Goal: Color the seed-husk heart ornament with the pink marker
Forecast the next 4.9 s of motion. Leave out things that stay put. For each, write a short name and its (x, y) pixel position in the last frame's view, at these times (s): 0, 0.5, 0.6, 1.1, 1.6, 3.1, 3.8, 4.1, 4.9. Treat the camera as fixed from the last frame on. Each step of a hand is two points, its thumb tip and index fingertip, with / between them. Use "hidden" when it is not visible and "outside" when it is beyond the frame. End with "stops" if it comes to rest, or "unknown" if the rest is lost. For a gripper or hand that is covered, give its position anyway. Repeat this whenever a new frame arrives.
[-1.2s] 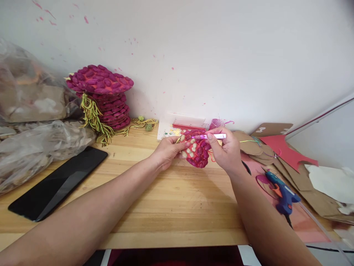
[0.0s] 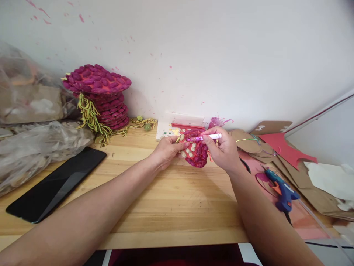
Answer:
magenta seed-husk heart ornament: (194, 149) (196, 151) (196, 151) (197, 151) (197, 152) (197, 150) (189, 142) (189, 144) (192, 143)
pink marker with white barrel: (204, 137) (209, 134) (210, 134) (207, 137) (208, 137) (208, 136) (227, 125) (229, 118) (227, 117)
left hand: (196, 143)/(191, 141) (197, 147)/(192, 143) (198, 148)/(191, 144) (197, 149)/(190, 146) (196, 149)/(191, 147) (198, 150)/(191, 146) (191, 143)/(184, 141) stops
right hand: (204, 135)/(203, 136) (208, 132)/(208, 133) (208, 132)/(208, 134) (206, 134)/(205, 136) (205, 135)/(204, 136) (208, 133)/(207, 136) (230, 120)/(228, 122) (231, 113)/(230, 115) (225, 112)/(226, 117)

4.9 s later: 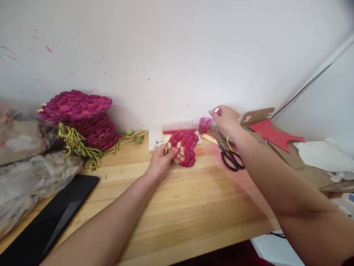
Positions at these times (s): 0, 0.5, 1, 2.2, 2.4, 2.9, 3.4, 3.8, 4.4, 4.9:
pink marker with white barrel: (213, 115) (205, 141) (203, 146) stops
left hand: (182, 149)/(178, 148) (187, 152)/(183, 148) stops
right hand: (211, 111)/(212, 115) (206, 137)/(208, 139) (203, 146)/(203, 145) (203, 146)/(203, 146) (202, 147)/(202, 148) (203, 146)/(202, 146) (203, 146)/(203, 146) (204, 146)/(204, 145) (203, 147)/(203, 148) (202, 147)/(202, 149)

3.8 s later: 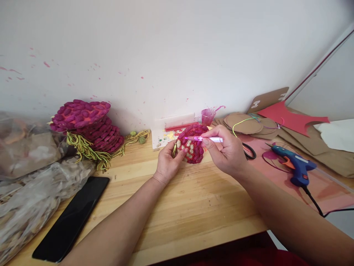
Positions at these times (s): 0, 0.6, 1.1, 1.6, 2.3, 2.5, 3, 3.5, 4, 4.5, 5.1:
left hand: (189, 148)/(186, 140) (189, 149)/(185, 142) (189, 149)/(186, 143) (188, 150)/(186, 143) (188, 150)/(186, 146) (187, 150)/(186, 148) (187, 150)/(186, 143) stops
right hand: (204, 139)/(204, 139) (203, 140)/(204, 141) (202, 141)/(202, 142) (202, 143)/(202, 144) (204, 140)/(204, 140) (200, 144)/(201, 146) (203, 140)/(203, 138) (206, 137)/(204, 137) stops

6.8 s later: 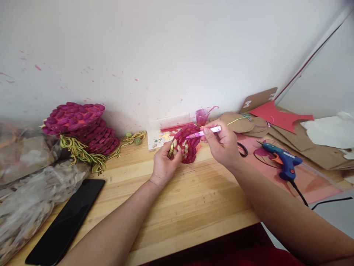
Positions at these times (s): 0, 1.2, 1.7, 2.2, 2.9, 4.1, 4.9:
pink marker with white barrel: (204, 133) (199, 137) (197, 138) (196, 137) (197, 136) (202, 135) (194, 142)
right hand: (204, 129)/(204, 130) (198, 136)/(198, 136) (197, 137)/(197, 137) (196, 137)/(196, 136) (198, 135)/(197, 135) (202, 133)/(201, 135) (193, 142)/(193, 144)

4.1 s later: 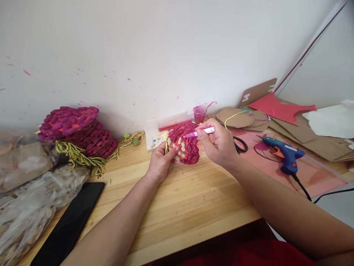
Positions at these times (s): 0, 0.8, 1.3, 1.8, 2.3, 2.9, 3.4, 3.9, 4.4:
pink marker with white barrel: (199, 133) (191, 140) (191, 138) (190, 140) (188, 144) (195, 135) (192, 137) (193, 135) (194, 135)
right hand: (198, 130)/(198, 132) (190, 141)/(190, 142) (190, 138)/(190, 140) (190, 139)/(190, 141) (186, 145)/(186, 146) (193, 132)/(196, 135) stops

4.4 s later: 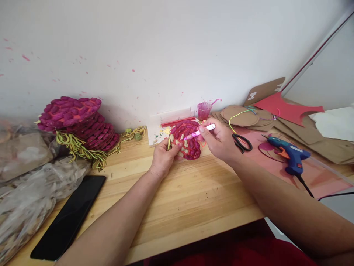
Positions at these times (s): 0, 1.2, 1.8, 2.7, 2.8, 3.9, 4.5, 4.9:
pink marker with white barrel: (200, 132) (196, 136) (197, 138) (197, 137) (197, 137) (198, 138) (213, 94) (207, 103)
right hand: (199, 127)/(200, 131) (195, 134)/(198, 136) (194, 137)/(197, 138) (196, 137)/(197, 139) (196, 136)/(198, 138) (196, 137)/(197, 139) (213, 90)/(214, 92) (205, 105)/(206, 105)

